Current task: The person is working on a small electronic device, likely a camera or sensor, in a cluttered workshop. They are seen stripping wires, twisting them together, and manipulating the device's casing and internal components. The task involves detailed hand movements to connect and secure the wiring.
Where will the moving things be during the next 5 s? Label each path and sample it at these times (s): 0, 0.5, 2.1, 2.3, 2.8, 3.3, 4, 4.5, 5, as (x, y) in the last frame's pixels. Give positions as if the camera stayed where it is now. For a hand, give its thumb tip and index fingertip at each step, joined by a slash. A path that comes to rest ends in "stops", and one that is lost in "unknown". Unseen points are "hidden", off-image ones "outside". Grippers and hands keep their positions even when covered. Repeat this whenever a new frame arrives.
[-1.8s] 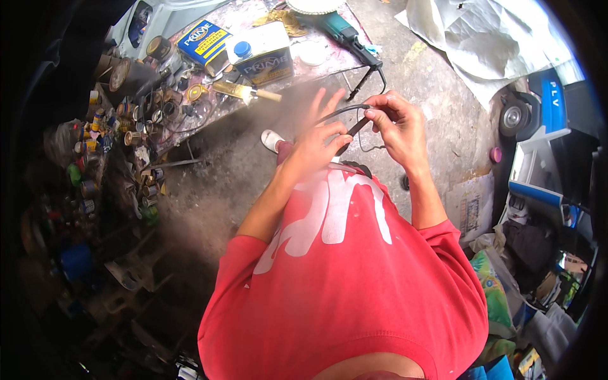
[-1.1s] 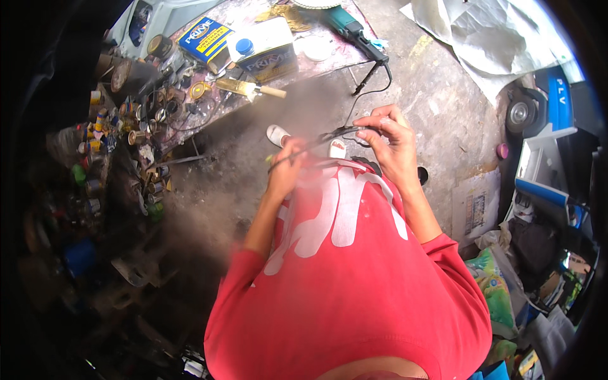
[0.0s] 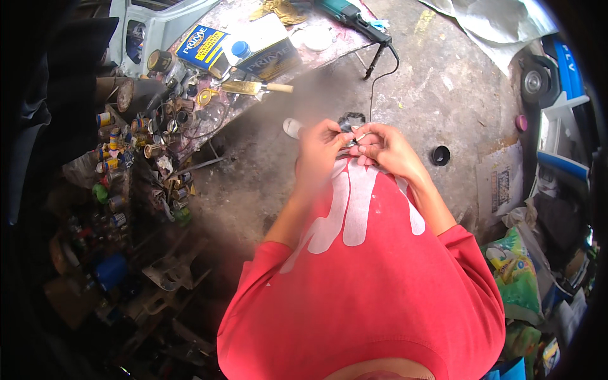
black wire harness with connectors: (355, 142) (347, 157) (356, 112) (361, 107) (385, 80) (373, 124) (370, 149) stops
strip of black electrical tape: (350, 122) (332, 139) (358, 151) (358, 148) (341, 119) (349, 125) (358, 133) (353, 130) (353, 143)
left hand: (350, 136)/(346, 133) (329, 156)/(325, 152) (347, 164)/(347, 168) (348, 161)/(348, 165) (334, 148)/(340, 142) (368, 99)/(376, 95) (355, 135)/(356, 109) (344, 117)/(335, 94) (339, 139)/(335, 129)
right hand: (362, 151)/(356, 140) (344, 144)/(331, 136) (362, 126)/(361, 93) (362, 117)/(365, 88) (389, 90)/(388, 75) (382, 119)/(373, 111) (377, 145)/(379, 142) (379, 154)/(379, 149) (375, 155)/(370, 150)

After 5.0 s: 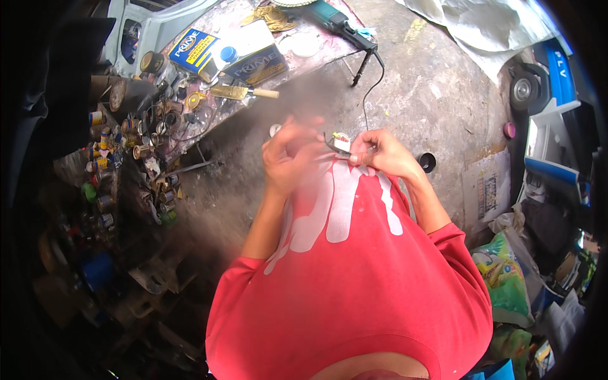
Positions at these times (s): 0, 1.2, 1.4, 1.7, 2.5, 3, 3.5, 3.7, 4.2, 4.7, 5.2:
black wire harness with connectors: (351, 155) (374, 110) (374, 107) (393, 91) (345, 102) (319, 64) (299, 55) (306, 51) (320, 40) (348, 43) (355, 49)
strip of black electrical tape: (333, 146) (343, 153) (344, 152) (289, 181) (187, 80) (212, 57) hidden hidden hidden hidden hidden
left hand: (318, 142)/(313, 132) (312, 169)/(312, 175) (309, 169)/(308, 175) (293, 169)/(292, 169) (203, 83)/(179, 68) (215, 61)/(206, 51) (224, 66)/(217, 58) (231, 68)/(220, 58) (203, 84)/(198, 83) (335, 58)/(337, 55) (341, 50)/(344, 53)
right hand: (355, 159)/(351, 155) (367, 129)/(364, 125) (371, 126)/(364, 119) (393, 102)/(379, 97) (373, 79)/(333, 87) (337, 58)/(316, 68) (312, 50)/(299, 59) (316, 47)/(306, 55) (322, 32)/(324, 29) (348, 44)/(353, 27) (363, 53)/(361, 40)

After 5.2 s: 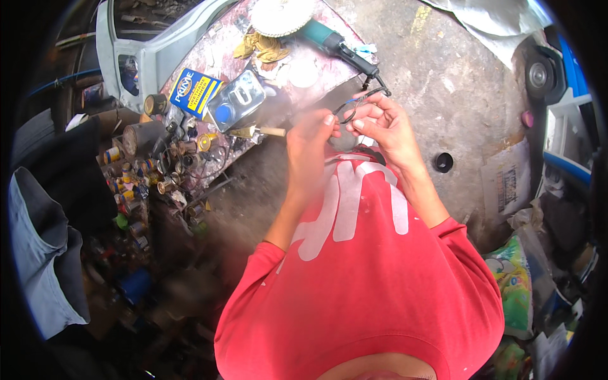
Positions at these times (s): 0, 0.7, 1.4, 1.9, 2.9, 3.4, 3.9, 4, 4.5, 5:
black wire harness with connectors: (347, 112) (348, 110) (356, 122) (374, 139) (366, 151) (372, 153) (374, 164) (366, 153) (372, 146) (365, 148)
left hand: (330, 119)/(336, 117) (333, 115)/(341, 120) (340, 131)/(338, 116) (354, 135)/(352, 126) (354, 150)/(352, 145) (355, 145)/(356, 141) (362, 151)/(359, 147) (356, 145)/(352, 142) (344, 137)/(345, 139) (353, 142)/(353, 143)
right hand: (355, 119)/(353, 96) (363, 122)/(361, 114) (368, 121)/(367, 115) (377, 141)/(371, 137) (379, 150)/(376, 142) (382, 145)/(372, 143) (373, 153)/(370, 158) (378, 143)/(368, 145) (382, 150)/(372, 141) (374, 148)/(367, 142)

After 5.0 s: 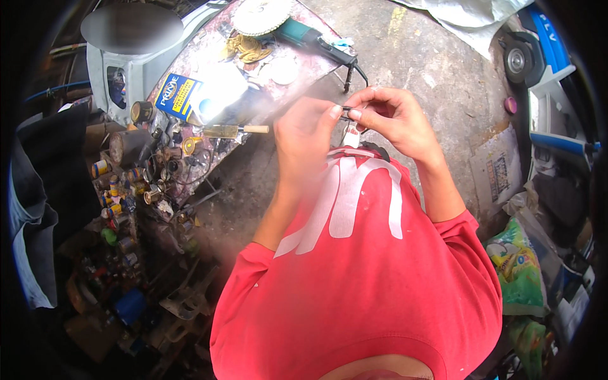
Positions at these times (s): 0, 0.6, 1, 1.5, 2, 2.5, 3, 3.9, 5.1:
black wire harness with connectors: (347, 114) (352, 121) (352, 114) (350, 121) (345, 118) (352, 121) (354, 119) (354, 126) (352, 135)
left hand: (334, 108)/(334, 111) (335, 111)/(337, 118) (343, 108)/(341, 115) (339, 117)/(335, 115) (334, 116)/(335, 121) (337, 124)/(340, 112) (339, 120)/(341, 109) (345, 123)/(346, 119) (340, 126)/(341, 123)
right hand: (356, 111)/(348, 108) (367, 111)/(359, 99) (360, 117)/(366, 110) (358, 111)/(361, 113) (361, 111)/(350, 106) (363, 129)/(366, 117) (368, 120)/(374, 106) (368, 128)/(368, 121) (370, 133)/(361, 125)

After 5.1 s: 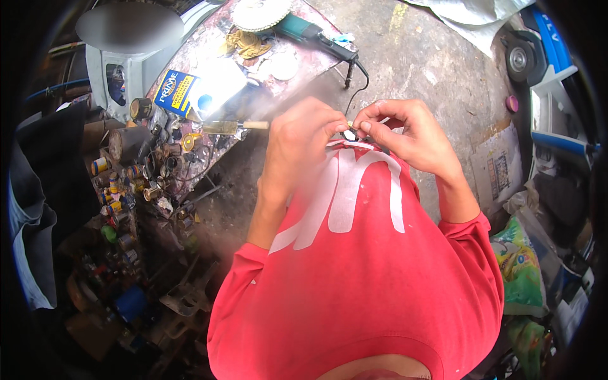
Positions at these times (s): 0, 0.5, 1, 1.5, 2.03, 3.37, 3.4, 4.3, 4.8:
black wire harness with connectors: (352, 132) (353, 131) (350, 128) (356, 125) (356, 122) (353, 111) (353, 110) (346, 108) (353, 115)
left hand: (340, 123)/(341, 119) (342, 123)/(342, 120) (339, 120)/(339, 115) (345, 120)/(345, 114) (344, 117)/(344, 113) (334, 99)/(333, 99) (335, 99)/(333, 99) (335, 100)/(332, 102) (340, 116)/(338, 112)
right hand: (370, 130)/(361, 122) (369, 120)/(368, 116) (366, 126)/(361, 118) (371, 114)/(371, 111) (371, 116)/(369, 113) (376, 104)/(372, 88) (372, 106)/(367, 92) (355, 101)/(355, 96) (357, 102)/(344, 97)

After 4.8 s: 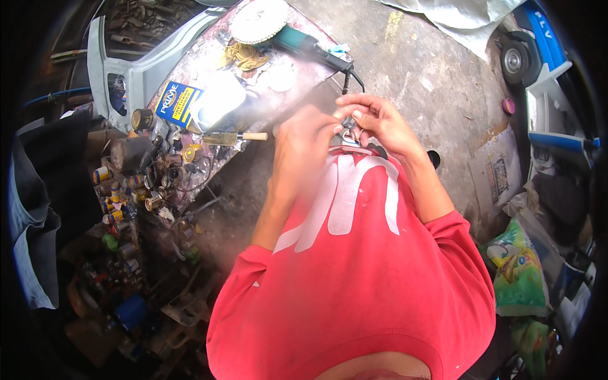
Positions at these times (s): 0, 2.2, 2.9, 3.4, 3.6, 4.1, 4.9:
black wire harness with connectors: (348, 125) (349, 135) (354, 140) (350, 136) (345, 137) (349, 133) (361, 132)
left hand: (335, 127)/(334, 122) (339, 136)/(346, 137) (341, 139)/(344, 130) (342, 131)/(346, 137) (338, 131)/(342, 137) (338, 138)/(340, 132) (353, 131)/(353, 131)
right hand: (352, 112)/(339, 108) (356, 131)/(353, 129) (353, 126)/(347, 111) (359, 131)/(360, 123) (357, 134)/(353, 131) (349, 118)/(351, 119) (363, 139)/(359, 123)

